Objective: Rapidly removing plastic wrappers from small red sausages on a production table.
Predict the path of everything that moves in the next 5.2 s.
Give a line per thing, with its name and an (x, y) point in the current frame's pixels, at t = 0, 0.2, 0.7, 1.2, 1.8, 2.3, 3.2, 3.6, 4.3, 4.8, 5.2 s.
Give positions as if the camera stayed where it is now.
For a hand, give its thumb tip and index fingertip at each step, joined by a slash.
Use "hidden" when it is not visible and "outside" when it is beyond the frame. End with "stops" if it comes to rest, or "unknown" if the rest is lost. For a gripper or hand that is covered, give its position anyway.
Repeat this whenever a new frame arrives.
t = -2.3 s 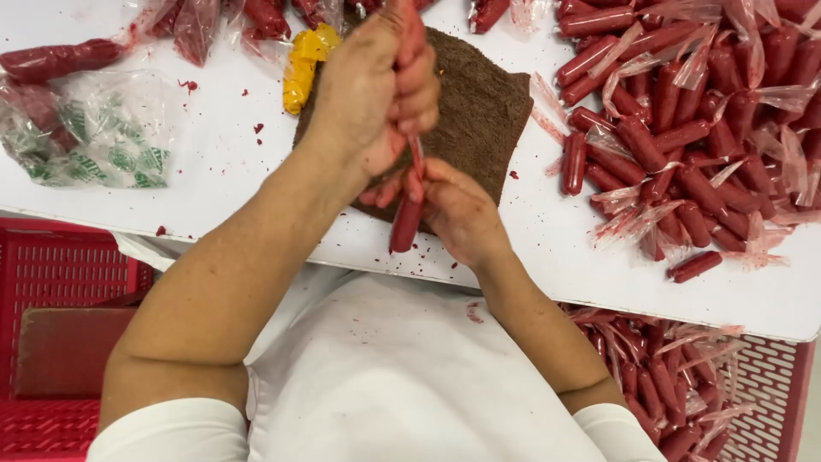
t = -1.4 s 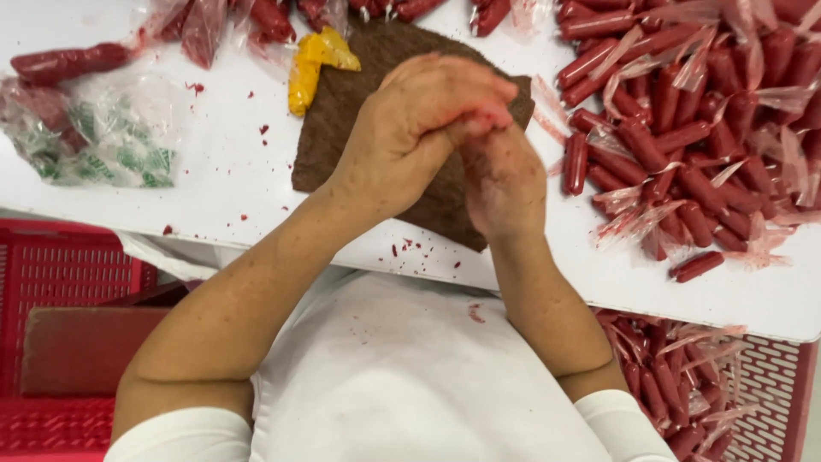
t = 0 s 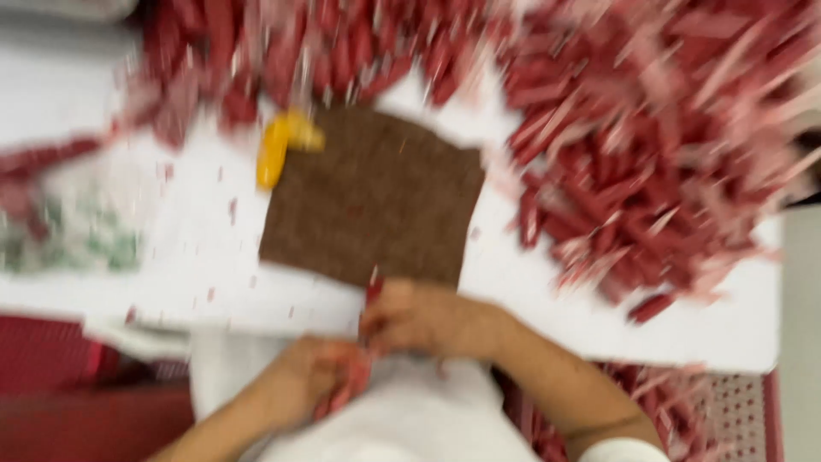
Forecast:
red sausage in clear plastic wrapper: (372, 298) (370, 286) (363, 256) (372, 240) (382, 246) (390, 251) (525, 352) hidden hidden hidden hidden
red sausage in clear plastic wrapper: hidden hidden hidden hidden hidden hidden hidden hidden (374, 270) (387, 248) (391, 280)
left hand: (351, 373)/(363, 392) (369, 385)/(361, 391) (400, 260)/(410, 273) (385, 267)/(385, 290) (407, 295)/(382, 271) (382, 274)/(364, 235) (362, 132)/(370, 127) (392, 107)/(381, 86) (365, 268)/(375, 257) (416, 256)/(411, 201) (413, 214)/(408, 230)
right hand: (378, 344)/(362, 355) (432, 415)/(420, 415) (411, 238)/(407, 236) (397, 264)/(397, 276) (396, 281)/(383, 273) (383, 254)/(417, 224) (535, 328)/(519, 328) (564, 395)/(576, 362) (463, 182)/(435, 191) (401, 228)/(397, 230) (400, 265)/(382, 274)

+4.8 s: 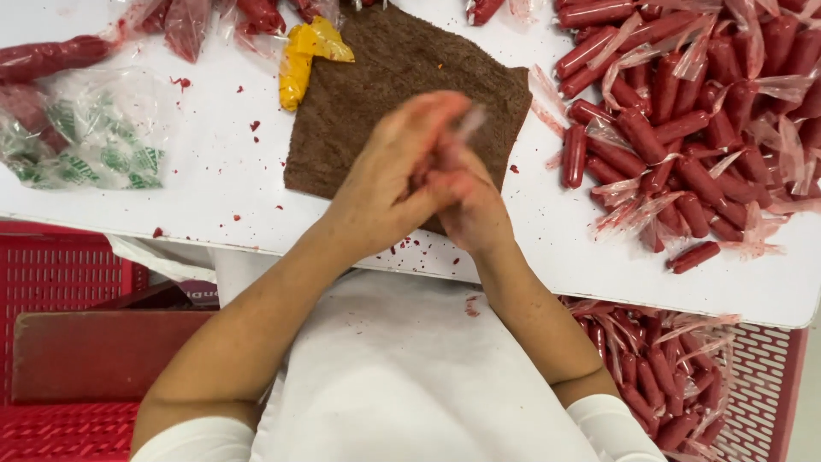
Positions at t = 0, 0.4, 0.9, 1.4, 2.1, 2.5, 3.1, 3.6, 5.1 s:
red sausage in clear plastic wrapper: (430, 169) (435, 203) (408, 194) (437, 346) (422, 169) (432, 218) (454, 194) hidden hidden
left hand: (465, 178)/(463, 114) (474, 122)/(467, 141) (370, 251)/(382, 260) (430, 305)/(421, 305) (425, 197)/(424, 221) (453, 254)/(438, 204) (451, 217)/(438, 170) (452, 207)/(468, 208) outside
right hand: (447, 148)/(440, 152) (440, 191)/(420, 199) (382, 247)/(384, 244) (484, 334)/(477, 338) (444, 197)/(442, 205) (438, 217)/(433, 219) (451, 190)/(492, 167) (433, 223)/(427, 209) (582, 301)/(586, 263)

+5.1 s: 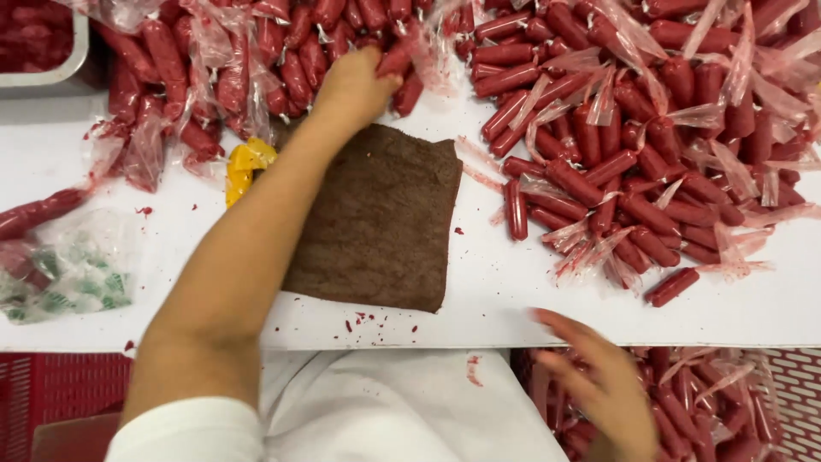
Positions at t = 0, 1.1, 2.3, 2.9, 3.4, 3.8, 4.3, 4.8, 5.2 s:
red sausage in clear plastic wrapper: (395, 60) (363, 267) (243, 292) (59, 289) (271, 273) (370, 265) (368, 324) (360, 281) (371, 284)
left hand: (399, 80)/(393, 80) (374, 278)/(357, 282) (264, 320)/(274, 249) (59, 282)/(75, 270) (215, 276)/(229, 265) (344, 337)/(350, 341) (382, 304)/(386, 304) (366, 270)/(363, 289) (400, 300)/(369, 269)
right hand: (545, 359)/(545, 317) (508, 219)/(489, 206) (264, 268)/(272, 267) outside (260, 248)/(276, 262) (348, 324)/(342, 317) (392, 290)/(394, 288) (381, 257)/(370, 267) (383, 273)/(368, 282)

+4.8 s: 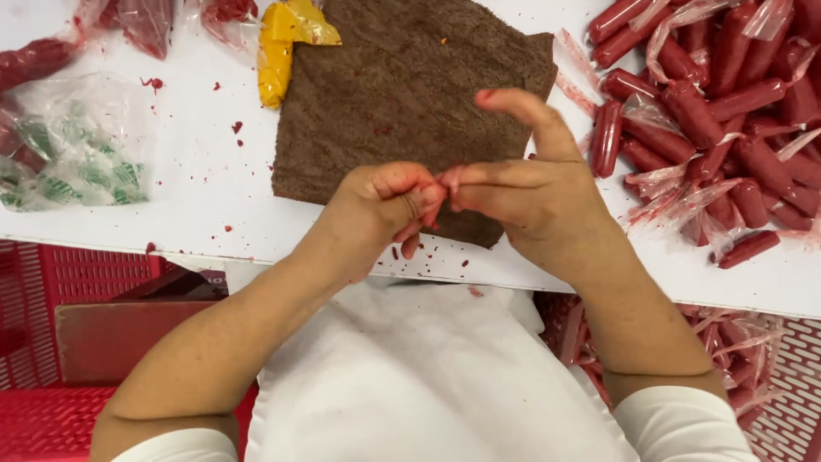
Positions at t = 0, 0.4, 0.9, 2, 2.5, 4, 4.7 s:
red sausage in clear plastic wrapper: (434, 205) (442, 210) (439, 153) (449, 158) (495, 253) hidden hidden
red sausage in clear plastic wrapper: hidden hidden hidden hidden hidden (462, 227) (481, 189)
left hand: (439, 192)/(434, 214) (470, 231)/(440, 191) (461, 190)/(445, 119) (442, 160)/(439, 122) (493, 133)/(481, 135) (484, 232)/(489, 223) (508, 166)/(538, 162)
right hand: (468, 179)/(449, 190) (462, 198)/(440, 206) (472, 138)/(455, 143) (438, 151)/(476, 136) (495, 247)/(477, 245) (639, 201)/(596, 84) (498, 183)/(478, 165)

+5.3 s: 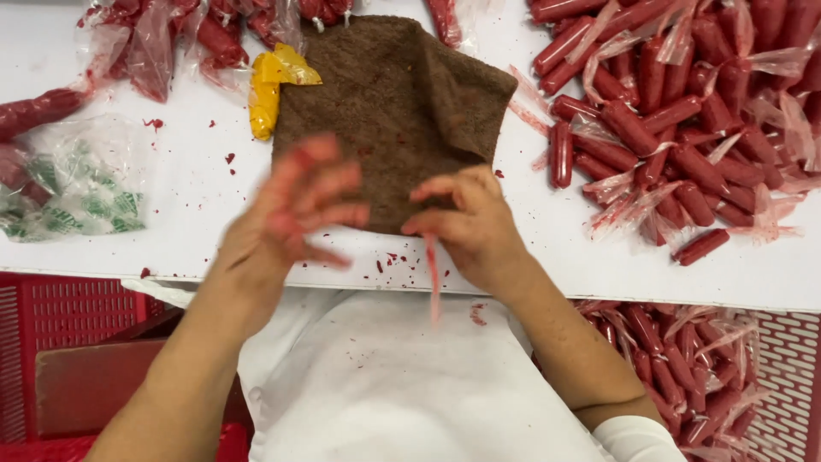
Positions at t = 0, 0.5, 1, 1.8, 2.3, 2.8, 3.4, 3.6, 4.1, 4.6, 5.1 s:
red sausage in clear plastic wrapper: hidden hidden (390, 222) (409, 221) (409, 206) (408, 191) (542, 263) (584, 285) (682, 338) hidden hidden
red sausage in clear plastic wrapper: hidden hidden hidden hidden hidden hidden hidden hidden hidden (462, 130) (410, 222)
left hand: (332, 234)/(356, 192) (388, 336)/(383, 347) (432, 230)/(437, 254) (434, 255)/(409, 204) (422, 213)/(396, 192) (407, 195)/(386, 174) (401, 183)/(409, 152) (403, 200)/(425, 210) outside (447, 145)/(461, 124) (431, 176)/(408, 102)
right hand: (423, 218)/(405, 223) (418, 324)/(412, 338) (429, 212)/(423, 219) (414, 221)/(409, 227) (401, 210)/(388, 198) (403, 173)/(425, 137) (401, 193)/(387, 181) (409, 222)/(398, 206) (678, 320)/(671, 315) (499, 197)/(492, 123) (451, 130)/(435, 130)

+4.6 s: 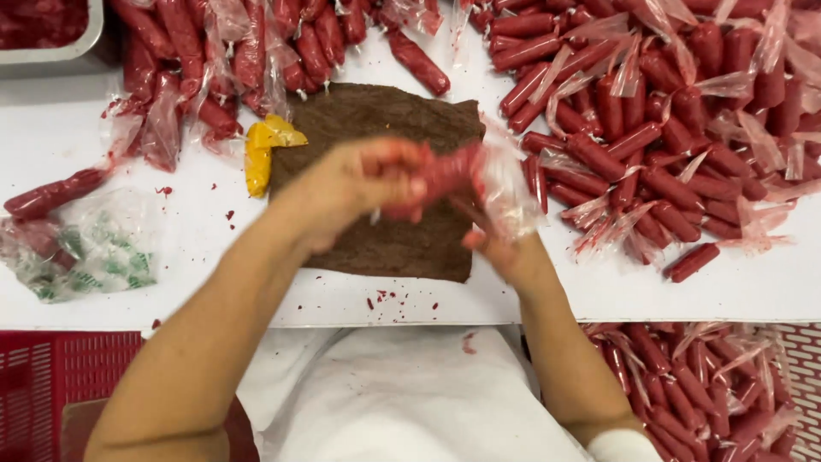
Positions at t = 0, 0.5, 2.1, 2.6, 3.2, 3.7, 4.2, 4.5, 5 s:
red sausage in clear plastic wrapper: (434, 177) (394, 263) (363, 242) (387, 374) (365, 260) (371, 243) (375, 380) (354, 262) (363, 210)
left hand: (421, 192)/(434, 172) (406, 221)/(382, 158) (317, 318)/(342, 304) (370, 378)/(374, 377) (344, 273)/(339, 228) (375, 306)/(379, 319) (370, 327)/(371, 334) (394, 273)/(403, 271) (371, 252)/(370, 275)
right hand: (470, 236)/(462, 168) (423, 178)/(410, 179) (359, 289)/(352, 290) (415, 379)/(408, 390) (416, 236)/(407, 227) (377, 304)/(360, 292) (418, 356)/(420, 359) (401, 255)/(409, 246) (389, 249)/(384, 239)

